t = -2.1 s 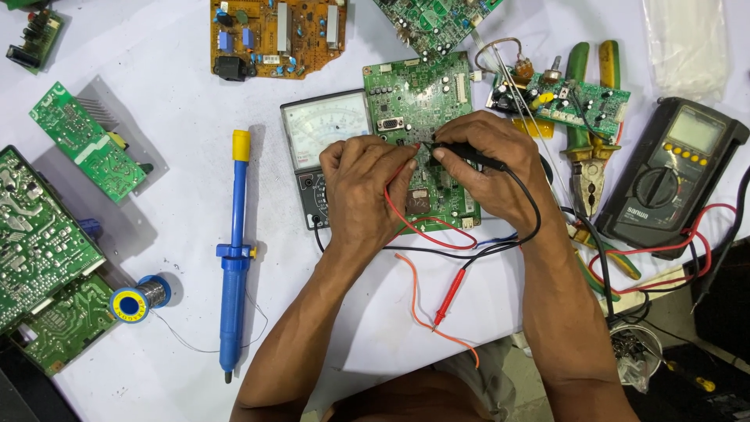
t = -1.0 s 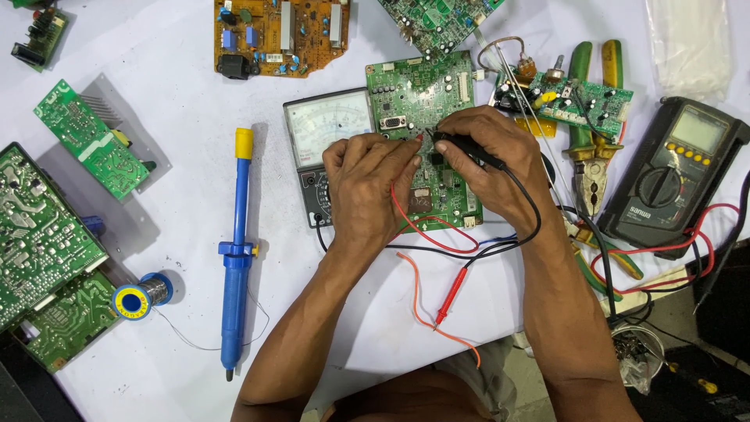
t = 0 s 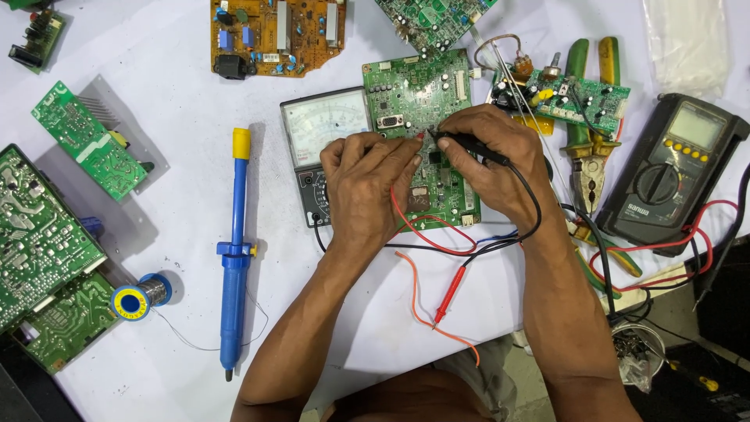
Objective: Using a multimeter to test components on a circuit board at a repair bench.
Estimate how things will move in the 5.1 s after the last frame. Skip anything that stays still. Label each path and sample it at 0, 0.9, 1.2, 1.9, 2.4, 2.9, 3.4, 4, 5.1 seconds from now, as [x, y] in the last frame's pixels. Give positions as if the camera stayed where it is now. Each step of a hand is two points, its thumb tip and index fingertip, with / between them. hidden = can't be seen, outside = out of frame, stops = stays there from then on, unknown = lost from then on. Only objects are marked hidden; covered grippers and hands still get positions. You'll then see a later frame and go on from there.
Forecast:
right hand: [442, 137]/[445, 132] [443, 145]/[444, 138] [441, 144]/[442, 140] [440, 143]/[442, 136] [442, 144]/[442, 138] [438, 143]/[441, 136] [442, 142]/[443, 135] [447, 140]/[449, 138] [450, 146]/[455, 144]

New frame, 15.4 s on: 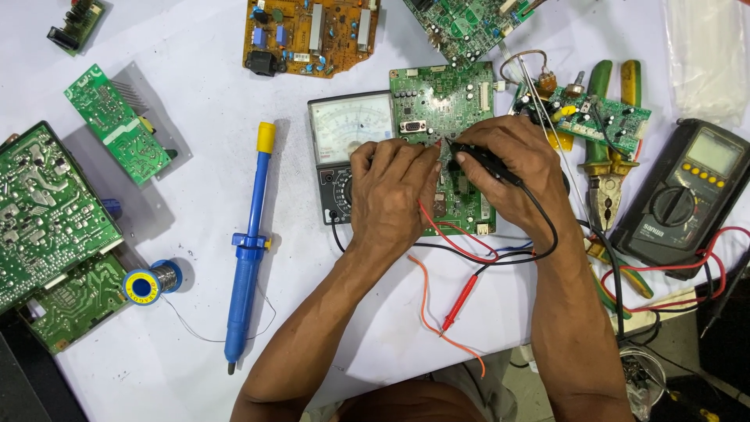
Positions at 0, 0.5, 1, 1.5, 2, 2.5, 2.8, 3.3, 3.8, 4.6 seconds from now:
black multimeter probe: [489, 162] [490, 161] [493, 166] [493, 165] [491, 166] [492, 186] [492, 163] [484, 167] [480, 172] [481, 165]
red multimeter probe: [429, 168] [428, 166] [444, 160] [455, 168] [439, 167] [443, 185] [399, 159] [418, 169] stops
left hand: [437, 161]/[438, 149] [439, 161]/[440, 147] [429, 170]/[442, 150] [453, 183]/[460, 158] [447, 168]/[449, 149] [461, 179]/[463, 160] [413, 148]/[415, 134] [434, 162]/[438, 153] stops
right hand: [457, 151]/[458, 143] [459, 151]/[458, 141] [458, 153]/[458, 141] [457, 157]/[457, 142] [460, 155]/[461, 147] [449, 172]/[444, 157] [464, 152]/[466, 133] [452, 156]/[452, 144] [452, 163]/[448, 153] [455, 160]/[455, 140]

